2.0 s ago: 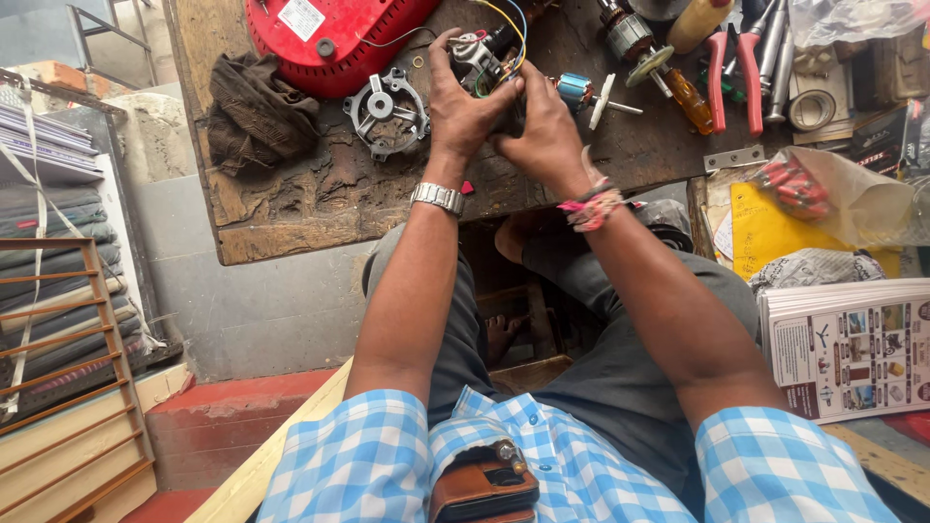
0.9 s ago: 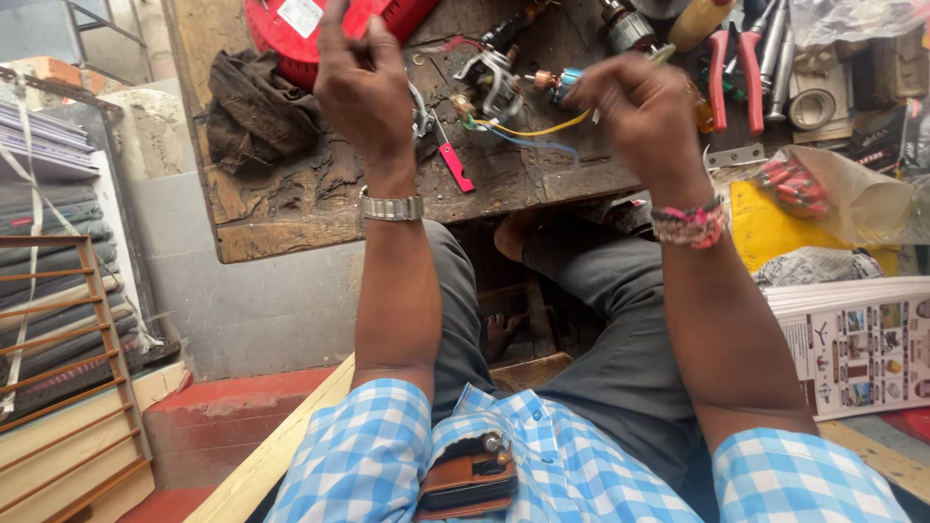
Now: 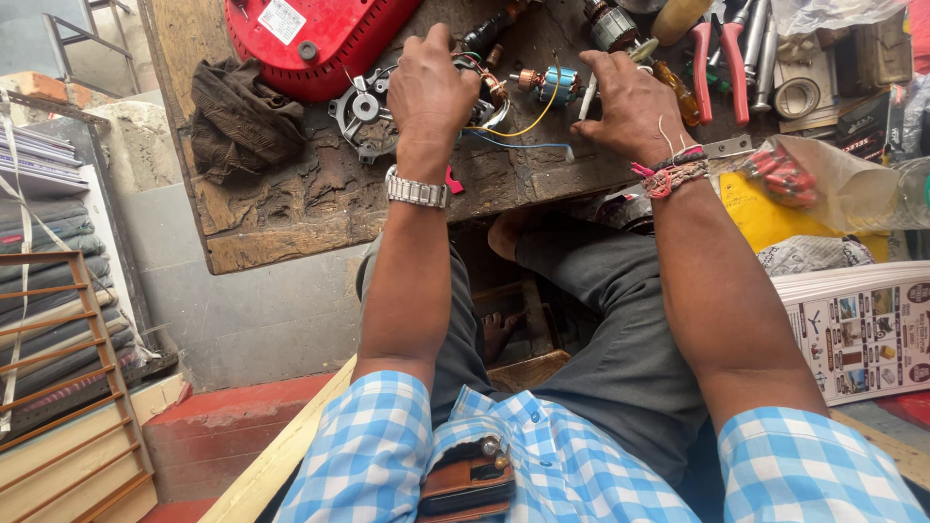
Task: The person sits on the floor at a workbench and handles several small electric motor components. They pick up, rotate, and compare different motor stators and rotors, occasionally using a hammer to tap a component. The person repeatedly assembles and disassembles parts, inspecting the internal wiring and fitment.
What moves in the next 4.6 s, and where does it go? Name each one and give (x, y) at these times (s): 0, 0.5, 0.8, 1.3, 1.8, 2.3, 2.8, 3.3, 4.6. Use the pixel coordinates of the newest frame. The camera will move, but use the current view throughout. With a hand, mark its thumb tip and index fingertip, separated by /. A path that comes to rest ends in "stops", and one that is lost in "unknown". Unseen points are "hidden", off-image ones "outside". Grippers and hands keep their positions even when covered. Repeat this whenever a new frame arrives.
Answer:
blue rotor with white fan: (561, 86) (602, 40) (672, 7) (621, 31) (568, 39) (566, 38) (563, 41) (542, 59) (525, 89)
narrow silver motor bearing bracket: (478, 74) (459, 29) (420, 28) (482, 14) (508, 4) (509, 2) (509, 3) (491, 9) (506, 15)
left hand: (458, 75)/(443, 52) (424, 22)/(416, 2) (402, 22)/outside (466, 15)/outside (497, 31)/outside (504, 33)/outside (504, 33)/outside (464, 4)/outside (486, 19)/outside
right hand: (576, 133)/(587, 54) (610, 80)/(637, 14) (715, 34)/(668, 19) (646, 76)/(652, 13) (572, 87)/(610, 21) (601, 62)/(587, 47) (576, 93)/(597, 36) (593, 71)/(552, 75) (596, 68)/(517, 111)

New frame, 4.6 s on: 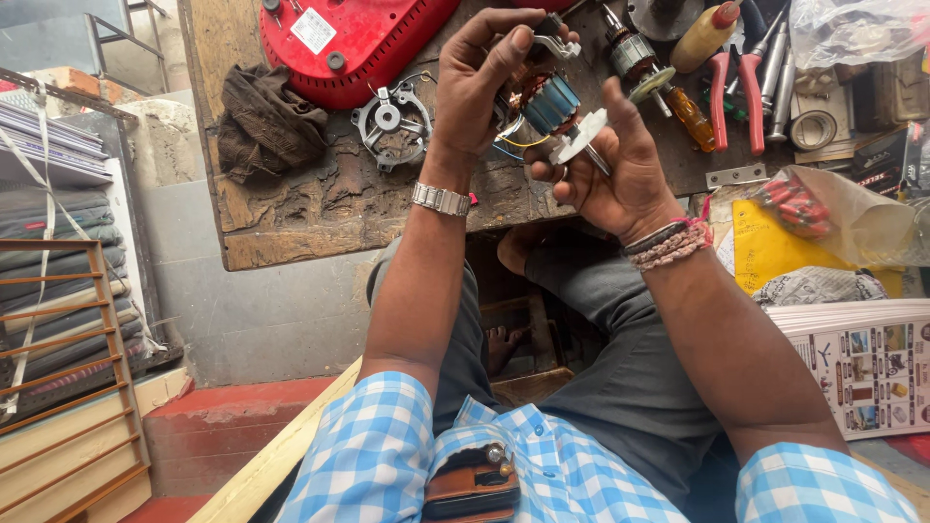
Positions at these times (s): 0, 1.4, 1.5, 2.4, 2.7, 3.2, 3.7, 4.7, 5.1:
blue rotor with white fan: (551, 106) (622, 78) (619, 77) (600, 132) (604, 133) (607, 144) (603, 144) (643, 181) (651, 189)
narrow silver motor bearing bracket: (541, 35) (434, 83) (435, 80) (425, 84) stops
left hand: (519, 38)/(538, 19) (451, 76)/(435, 71) (451, 71)/(435, 63) (618, 161)/(610, 109) (623, 166)/(613, 114) (607, 145)/(636, 138) (618, 171)/(609, 126) (658, 196)/(682, 169) (672, 216)/(676, 182)
right hand: (622, 90)/(541, 126) (663, 97)/(617, 95) (661, 99)/(613, 96) (664, 72)/(647, 68) (668, 75)/(649, 77) (672, 77)/(649, 78) (639, 83)/(636, 92) (762, 44)/(705, 88) (751, 33)/(740, 42)

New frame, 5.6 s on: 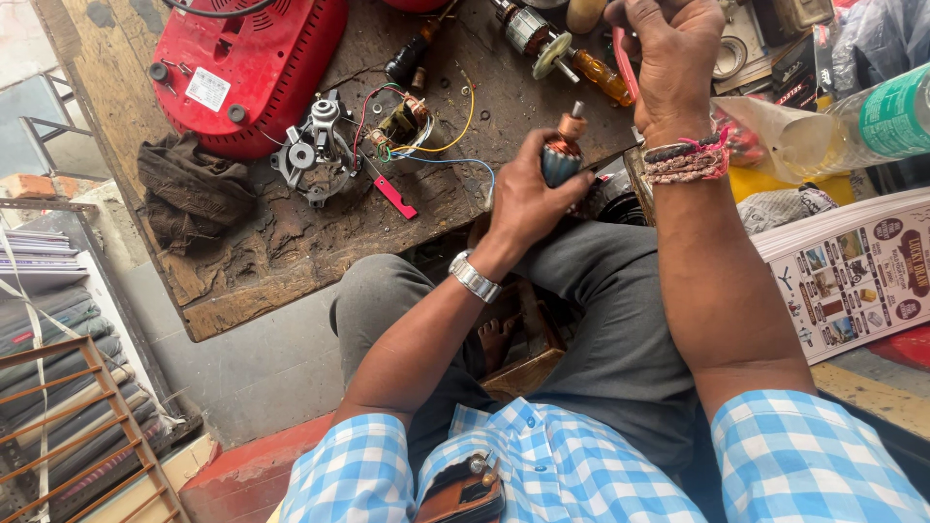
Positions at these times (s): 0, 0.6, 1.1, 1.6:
blue rotor with white fan: (559, 163) (521, 141) (500, 132) (501, 136)
left hand: (589, 179)/(559, 137) (511, 146)/(513, 118) (525, 144)/(504, 113) (519, 141)/(508, 117)
right hand: outside outside/(641, 35) (635, 6)/(659, 42) (642, 167)/(653, 158)

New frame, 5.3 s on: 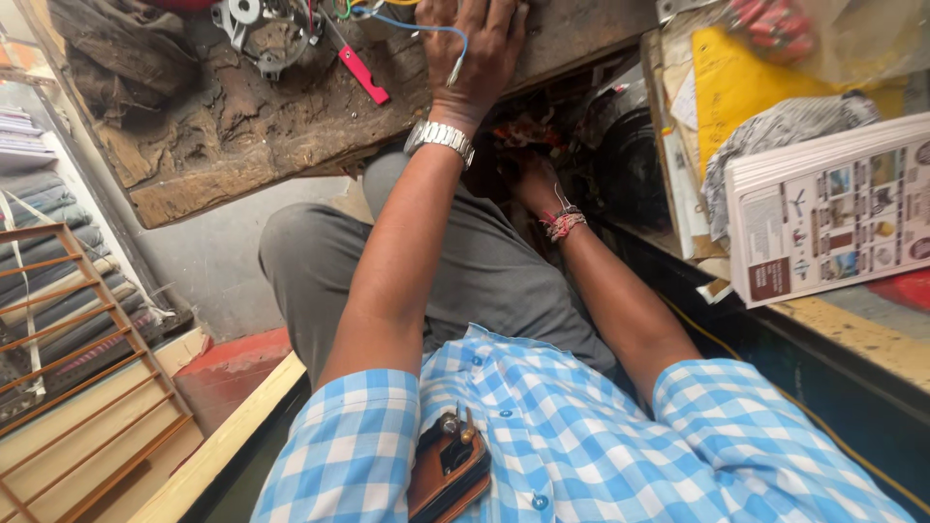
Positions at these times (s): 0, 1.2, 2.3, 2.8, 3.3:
left hand: (522, 6)/outside (476, 10)/outside outside (463, 17)/outside (485, 37)/outside

